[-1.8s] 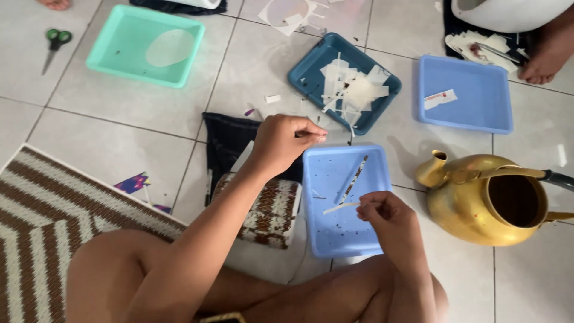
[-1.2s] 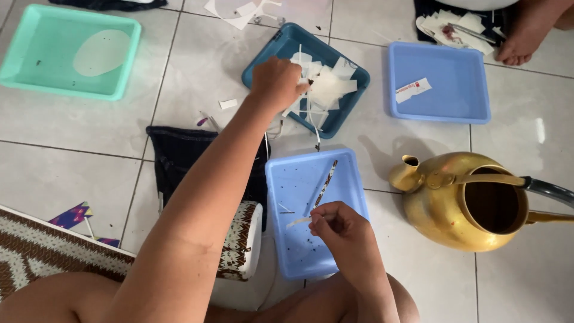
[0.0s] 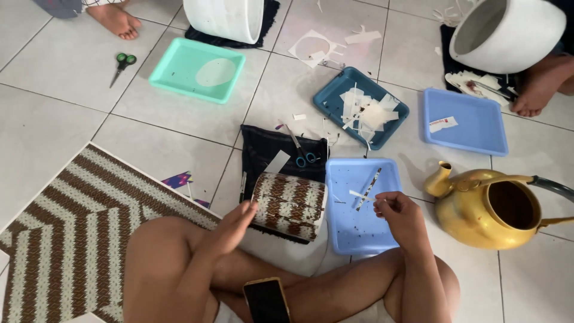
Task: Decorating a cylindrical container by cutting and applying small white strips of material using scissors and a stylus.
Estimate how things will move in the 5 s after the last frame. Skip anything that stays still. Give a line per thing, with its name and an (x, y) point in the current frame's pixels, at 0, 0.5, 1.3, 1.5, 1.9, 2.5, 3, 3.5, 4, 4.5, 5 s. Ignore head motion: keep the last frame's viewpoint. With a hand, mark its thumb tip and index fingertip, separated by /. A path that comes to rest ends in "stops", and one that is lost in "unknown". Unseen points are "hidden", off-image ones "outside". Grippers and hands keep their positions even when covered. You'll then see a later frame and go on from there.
brown and white patterned cylindrical container: (289, 206) (290, 205) (282, 210) (283, 211) (281, 211) (285, 211) (284, 212) (277, 212) (279, 223) (279, 216) (279, 218)
thin white decal strip: (361, 196) (354, 212) (364, 208) (364, 208) (359, 203) hidden hidden (344, 200) (345, 201) (357, 191) (354, 186)
left hand: (250, 202)/(254, 202) (256, 198)/(255, 197) (239, 187)/(246, 184) (243, 190)/(252, 185) (251, 183)/(262, 183) (244, 185)/(254, 181) (235, 183)/(256, 182) (240, 163)/(261, 178) (238, 175)/(261, 190) (252, 163)/(267, 177) (295, 167)/(279, 188)
right hand: (379, 202)/(375, 198) (380, 217)/(378, 213) (386, 216)/(387, 214) (384, 215)/(385, 212) (385, 211)/(383, 209) (415, 149)/(408, 148) (369, 145)/(386, 129) (344, 204)/(338, 196) (347, 206)/(341, 201) (354, 196)/(349, 189) (348, 190)/(346, 186)

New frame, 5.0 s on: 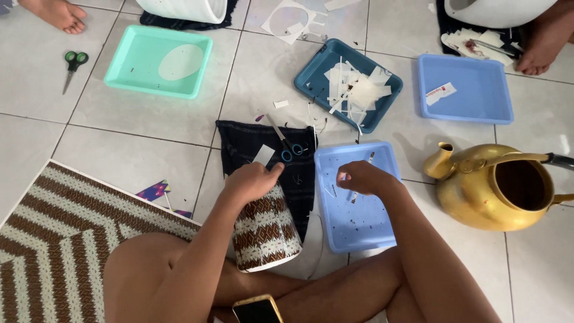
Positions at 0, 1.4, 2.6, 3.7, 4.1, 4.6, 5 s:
brown and white patterned cylindrical container: (265, 226) (263, 210) stops
thin white decal strip: (345, 179) (337, 191) (269, 206) (271, 201) (280, 205) (285, 203) (282, 199)
left hand: (276, 167)/(261, 193) (172, 200)/(204, 197) (258, 221)/(258, 204) (256, 216)/(266, 201) (257, 219)/(268, 205) (254, 220)/(268, 207) (246, 218)/(262, 208)
right hand: (339, 184)/(337, 178) (329, 193)/(332, 196) (318, 213)/(283, 204) (288, 235)/(275, 205) (305, 232)/(286, 208) (308, 229)/(290, 206) (308, 227)/(289, 204)

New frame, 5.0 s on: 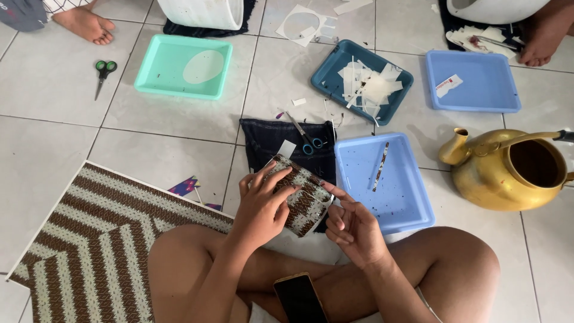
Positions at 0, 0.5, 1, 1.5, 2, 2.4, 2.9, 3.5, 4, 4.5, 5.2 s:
thin white decal strip: (316, 181) (316, 182) (316, 182) (316, 182) (316, 182) (315, 184) (316, 189) (316, 189) (317, 190) (319, 199) (314, 194)
left hand: (282, 201)/(297, 190) (284, 198)/(304, 186) (279, 200)/(298, 191) (278, 199)/(296, 191) (279, 197)/(298, 189) (295, 192)/(307, 187) (315, 188)/(313, 187) (311, 191)/(317, 184) (310, 193)/(322, 186) (312, 201)/(305, 169) (310, 197)/(300, 161)
right hand: (342, 205)/(322, 186) (342, 204)/(323, 185) (344, 204)/(324, 182) (345, 204)/(324, 183) (343, 203)/(323, 183) (343, 203)/(321, 185) (349, 203)/(319, 191) (354, 205)/(319, 191) (355, 205)/(320, 192) (320, 214)/(323, 193) (318, 201)/(317, 194)

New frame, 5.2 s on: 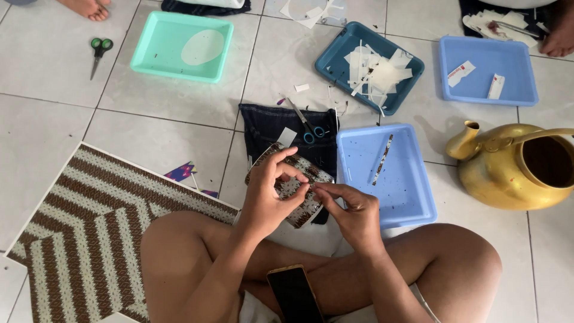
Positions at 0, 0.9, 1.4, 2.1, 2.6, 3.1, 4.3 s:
left hand: (307, 188)/(298, 151) (273, 188)/(262, 166) (281, 195)/(273, 184) (283, 196)/(275, 183) (289, 199)/(282, 178) (287, 198)/(284, 178) (290, 201)/(299, 188)
right hand: (316, 193)/(315, 185) (305, 183)/(303, 179) (285, 205)/(286, 194) (291, 196)/(286, 191) (308, 188)/(303, 186) (304, 171)/(303, 172) (312, 190)/(309, 188)

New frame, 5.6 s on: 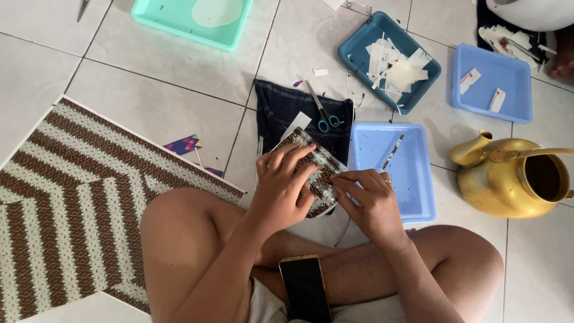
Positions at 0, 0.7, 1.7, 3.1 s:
brown and white patterned cylindrical container: (304, 171) (304, 172) (304, 171) (326, 201)
left hand: (302, 186)/(318, 171) (300, 187)/(315, 174) (299, 187)/(316, 171) (350, 277)/(368, 258)
right hand: (338, 184)/(334, 182) (335, 184)/(332, 177) (331, 180)/(327, 170) (379, 263)/(385, 260)

